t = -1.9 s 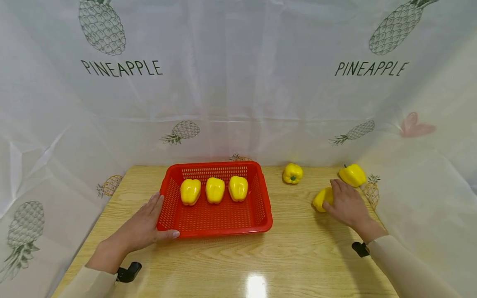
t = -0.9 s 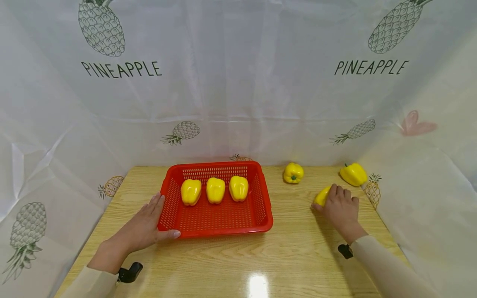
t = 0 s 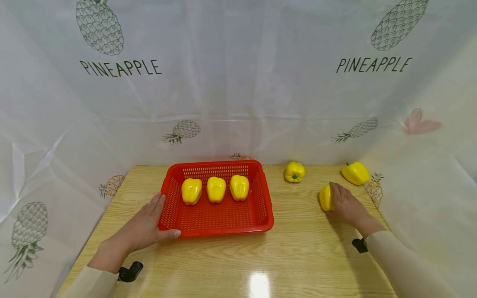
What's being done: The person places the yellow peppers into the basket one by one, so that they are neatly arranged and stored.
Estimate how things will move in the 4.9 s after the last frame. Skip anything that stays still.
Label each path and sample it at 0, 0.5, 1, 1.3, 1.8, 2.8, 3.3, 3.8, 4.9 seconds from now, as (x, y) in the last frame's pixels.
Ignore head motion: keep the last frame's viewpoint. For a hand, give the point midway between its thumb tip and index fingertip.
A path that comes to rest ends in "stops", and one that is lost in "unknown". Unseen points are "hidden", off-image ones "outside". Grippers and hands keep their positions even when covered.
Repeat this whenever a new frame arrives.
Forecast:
yellow bell pepper: (328, 198) (328, 198) (326, 196) (322, 193) (314, 189) (289, 172) (243, 171) (200, 184) (185, 209)
right hand: (333, 201) (332, 201) (330, 200) (326, 195) (317, 192) (290, 176) (241, 174) (197, 187) (182, 213)

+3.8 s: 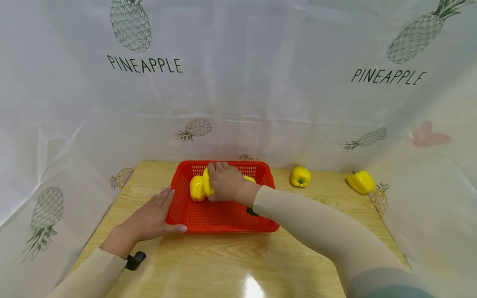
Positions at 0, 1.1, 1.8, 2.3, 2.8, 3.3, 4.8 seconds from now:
yellow bell pepper: (212, 181) (194, 205) (191, 208) (190, 209) (191, 210) (196, 210) (196, 210)
right hand: (209, 184) (192, 208) (189, 213) (187, 214) (187, 207) (204, 190) (302, 170)

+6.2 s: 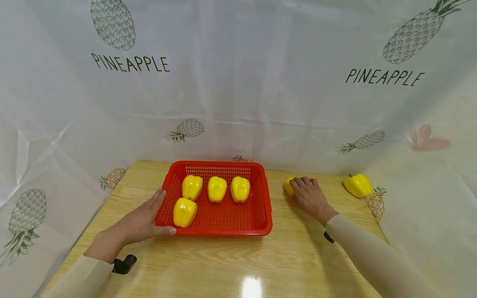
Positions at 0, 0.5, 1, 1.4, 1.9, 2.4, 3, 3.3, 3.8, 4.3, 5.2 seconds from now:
yellow bell pepper: (294, 186) (295, 187) (295, 187) (295, 187) (297, 190) (298, 190) (298, 184) (296, 180) (282, 168) (235, 179) (215, 210)
right hand: (295, 190) (299, 196) (297, 185) (297, 187) (299, 191) (300, 192) (301, 188) (299, 184) (285, 170) (236, 181) (216, 215)

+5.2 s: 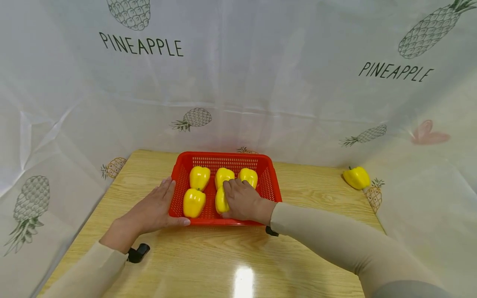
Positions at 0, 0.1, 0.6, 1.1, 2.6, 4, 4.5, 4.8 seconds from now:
right hand: (225, 206) (224, 206) (222, 206) (220, 206) (252, 186) (334, 165) (347, 170) (351, 175)

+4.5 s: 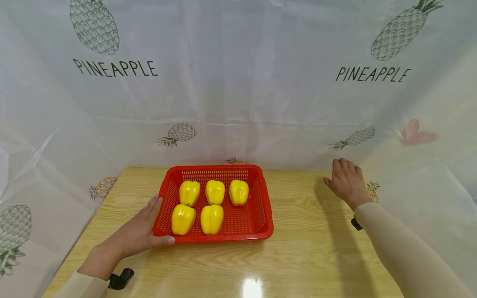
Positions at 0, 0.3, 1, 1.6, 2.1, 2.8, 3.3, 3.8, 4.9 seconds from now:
yellow bell pepper: (349, 180) (349, 180) (348, 180) (348, 180) (339, 183) (318, 189) (313, 196) stops
right hand: (335, 174) (340, 178) (354, 181) (353, 184) (342, 186) (321, 191) (316, 198) (320, 198) (315, 196)

